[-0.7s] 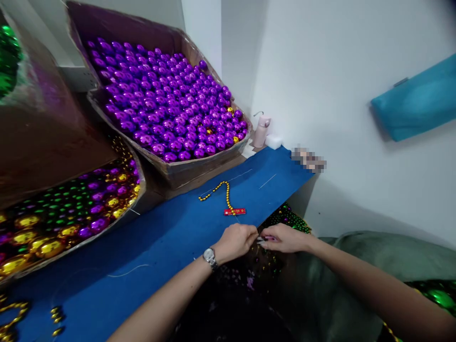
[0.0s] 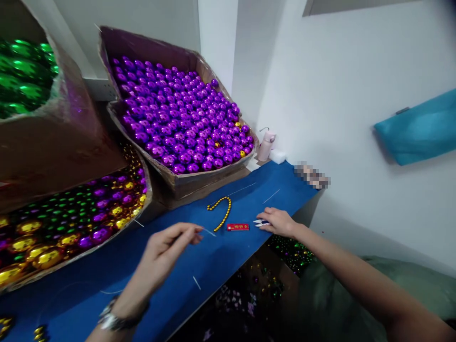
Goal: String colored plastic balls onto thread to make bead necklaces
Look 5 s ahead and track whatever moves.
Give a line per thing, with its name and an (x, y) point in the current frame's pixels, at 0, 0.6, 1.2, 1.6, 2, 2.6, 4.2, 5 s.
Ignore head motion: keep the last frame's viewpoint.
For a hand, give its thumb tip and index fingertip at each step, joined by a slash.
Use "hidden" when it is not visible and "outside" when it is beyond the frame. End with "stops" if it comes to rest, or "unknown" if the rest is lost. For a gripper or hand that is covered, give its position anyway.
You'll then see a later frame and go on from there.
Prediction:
pink thread snips: (262, 223) (253, 229) stops
short gold bead strand with thread: (227, 201) (202, 221) (193, 225) (191, 226) (191, 227) (191, 227) hidden (214, 215)
left hand: (196, 231)/(202, 231) (162, 255)/(169, 261) (144, 271)/(157, 266) (138, 277)/(150, 267) (138, 278)/(149, 267) (138, 277)/(150, 267) (123, 236)/(138, 220) (235, 308)/(248, 291)
right hand: (261, 227)/(259, 218) (264, 205)/(265, 202) (165, 271)/(161, 275) (154, 277)/(150, 282) (154, 277)/(149, 285) (155, 278)/(149, 287) unknown

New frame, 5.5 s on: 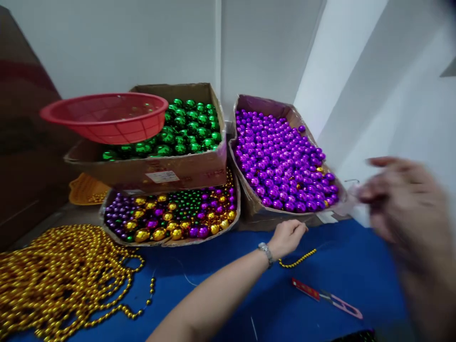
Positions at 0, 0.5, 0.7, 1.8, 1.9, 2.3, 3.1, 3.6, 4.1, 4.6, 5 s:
short gold bead strand with thread: (297, 262) (294, 243) stops
long beading needle: hidden hidden (246, 234) (225, 242) (223, 242) (219, 244) (218, 250) (219, 244) (215, 247) (212, 248) (213, 251)
small green bead: hidden hidden hidden hidden (203, 212) (199, 222) (194, 225) (229, 253) (224, 255) (222, 257) (220, 257)
medium gold ball: hidden hidden hidden hidden hidden hidden hidden (182, 223) (181, 230) (188, 228) (194, 236)
left hand: (304, 227)/(308, 232) (260, 287)/(268, 280) (199, 232)/(206, 232) (201, 209)/(203, 207) (200, 210)/(204, 209) (196, 221)/(201, 217) (189, 218)/(201, 223) (186, 226)/(189, 219) (186, 232)/(190, 227) (185, 224)/(191, 219) (198, 239)/(199, 227)

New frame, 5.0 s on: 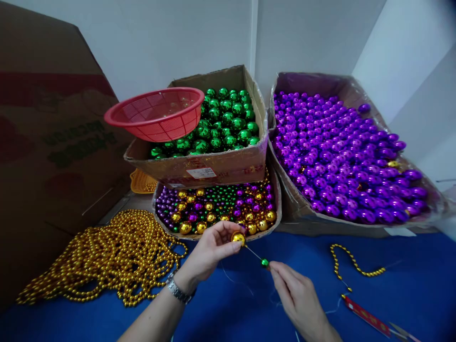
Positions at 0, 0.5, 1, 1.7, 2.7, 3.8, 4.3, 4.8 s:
long beading needle: (254, 253) (252, 254) (243, 247) (245, 246) (246, 237) (269, 246) (263, 249) (260, 244)
medium gold ball: (238, 239) (237, 241) (250, 254) (252, 254) (256, 248) (284, 281) (275, 284) (278, 286)
small purple bead: hidden hidden hidden hidden (237, 226) (284, 289) (269, 287) (277, 295)
large green ball: hidden hidden hidden hidden hidden hidden (210, 142) (237, 216)
right hand: (276, 274)/(266, 268) (275, 275)/(266, 269) (271, 277)/(263, 271) (276, 278)/(266, 272) (279, 271)/(269, 263) (284, 269)/(273, 264) (278, 272)/(266, 263) (281, 278)/(271, 264)

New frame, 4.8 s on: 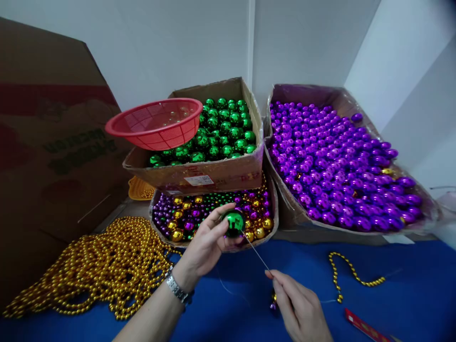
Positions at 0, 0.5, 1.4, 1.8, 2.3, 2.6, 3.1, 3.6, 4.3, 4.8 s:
long beading needle: (256, 253) (253, 257) (249, 264) (256, 268) (240, 259) (246, 252) (250, 250) (252, 250) (254, 246) (251, 245)
large green ball: (233, 224) (226, 229) (229, 237) (239, 249) (252, 271) (262, 269) (266, 267) (267, 266) (265, 261) (263, 262)
left hand: (229, 220)/(233, 204) (229, 231)/(225, 211) (228, 246)/(242, 230) (242, 260)/(235, 230) (239, 262)/(242, 234) (224, 213)/(227, 208) (236, 218)/(239, 219) (241, 222)/(247, 221) (238, 226)/(242, 220) (238, 229)/(239, 222)
right hand: (278, 289)/(267, 274) (275, 292)/(264, 279) (266, 293)/(255, 285) (271, 288)/(261, 278) (271, 286)/(262, 284) (278, 286)/(269, 290) (283, 284)/(275, 290) (284, 283)/(276, 290) (282, 286)/(273, 285) (282, 286)/(272, 285)

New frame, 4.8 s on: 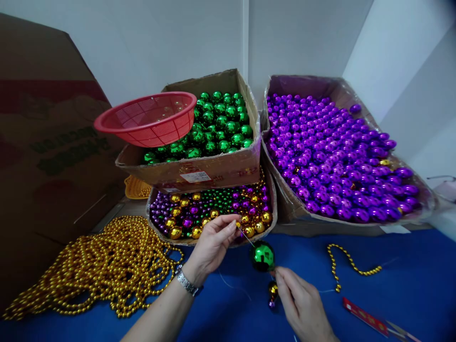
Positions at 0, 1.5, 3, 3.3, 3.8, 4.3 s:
long beading needle: (249, 240) hidden (269, 243) (263, 249) (256, 253) (260, 258)
small purple bead: (272, 304) (279, 267) hidden hidden hidden hidden
large green ball: (262, 256) (268, 278) (279, 288) (276, 291) stops
small gold bead: (238, 225) (260, 270) hidden hidden hidden hidden
medium purple ball: hidden hidden (248, 211) (241, 227) (238, 232) (255, 252)
left hand: (236, 224)/(237, 218) (259, 266)/(261, 267) (248, 207)/(254, 204) (245, 229)/(245, 216) (240, 239)/(246, 224) (247, 252)/(247, 227)
right hand: (281, 279)/(271, 278) (283, 290)/(274, 279) (286, 276)/(276, 265) (282, 281)/(271, 269) (280, 285)/(269, 272) (278, 283)/(268, 272)

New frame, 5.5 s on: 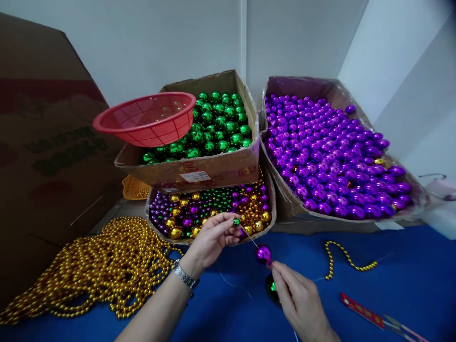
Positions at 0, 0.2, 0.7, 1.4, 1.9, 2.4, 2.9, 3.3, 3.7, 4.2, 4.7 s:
long beading needle: (252, 239) (251, 241) (253, 245) (262, 235) (260, 234) (251, 235) (249, 238) (253, 243) (249, 243) (250, 247) (249, 248)
small gold bead: hidden hidden hidden (286, 301) hidden hidden hidden hidden (284, 304) (271, 304) (272, 305)
medium purple ball: (263, 255) (262, 256) (262, 256) (273, 251) (272, 251) (265, 254) (263, 255) (268, 258) (264, 259) stops
small green bead: (237, 222) (237, 224) (245, 236) (265, 239) (263, 239) (257, 242) (253, 244) (258, 249) (254, 249) (255, 251) (254, 252)
medium gold ball: hidden hidden hidden hidden hidden (236, 215) (241, 231) (243, 235) (239, 234) (240, 239) (239, 239)
left hand: (234, 220)/(239, 218) (235, 221)/(236, 219) (244, 235)/(243, 225) (246, 213)/(251, 208) (252, 222)/(256, 217) (234, 212)/(239, 207) (244, 233)/(246, 219) (247, 239)/(245, 227) (243, 237)/(241, 228) (244, 245)/(243, 228) (243, 246)/(242, 229)

